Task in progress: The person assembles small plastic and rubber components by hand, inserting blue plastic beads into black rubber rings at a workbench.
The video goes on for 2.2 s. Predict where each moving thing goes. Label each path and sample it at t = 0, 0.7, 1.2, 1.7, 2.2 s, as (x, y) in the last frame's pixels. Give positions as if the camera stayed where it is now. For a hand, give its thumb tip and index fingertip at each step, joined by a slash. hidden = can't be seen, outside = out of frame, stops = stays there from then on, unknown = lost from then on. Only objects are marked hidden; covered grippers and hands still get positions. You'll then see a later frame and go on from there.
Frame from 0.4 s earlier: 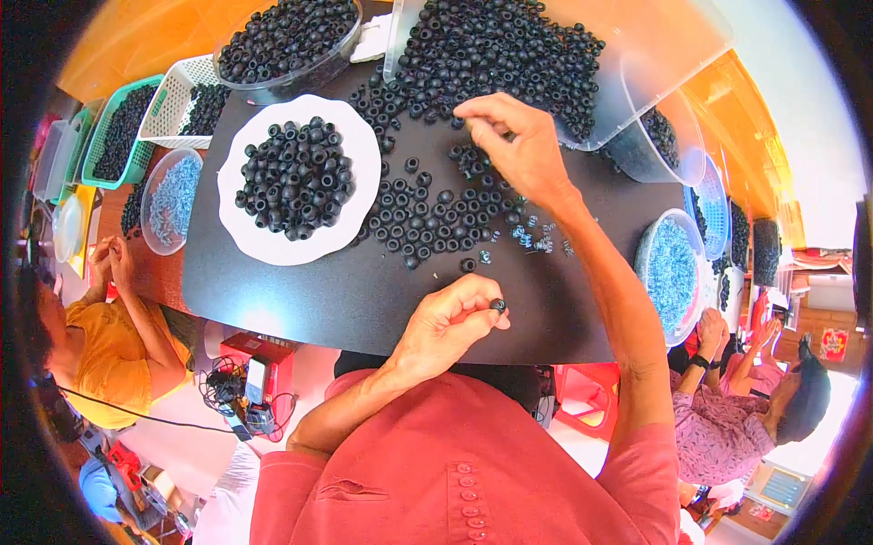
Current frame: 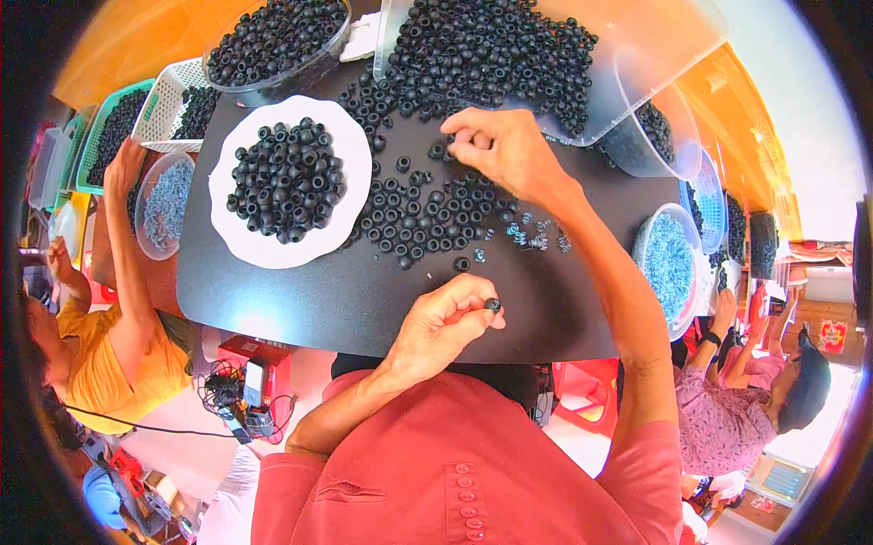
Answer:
black rubber ring with blue insert: (492, 305) (489, 303) (479, 292) stops
small black plastic piece: (449, 139) (478, 218) (500, 283) (497, 296) (501, 286)
left hand: (489, 316)/(493, 305) (482, 313)/(491, 299) (476, 302)/(484, 287) (482, 303)/(486, 291) (484, 302)/(488, 291)
right hand: (458, 150)/(451, 132) (447, 177)/(446, 169) (505, 288)/(501, 278) (504, 297)/(494, 288) (506, 297)/(500, 281)

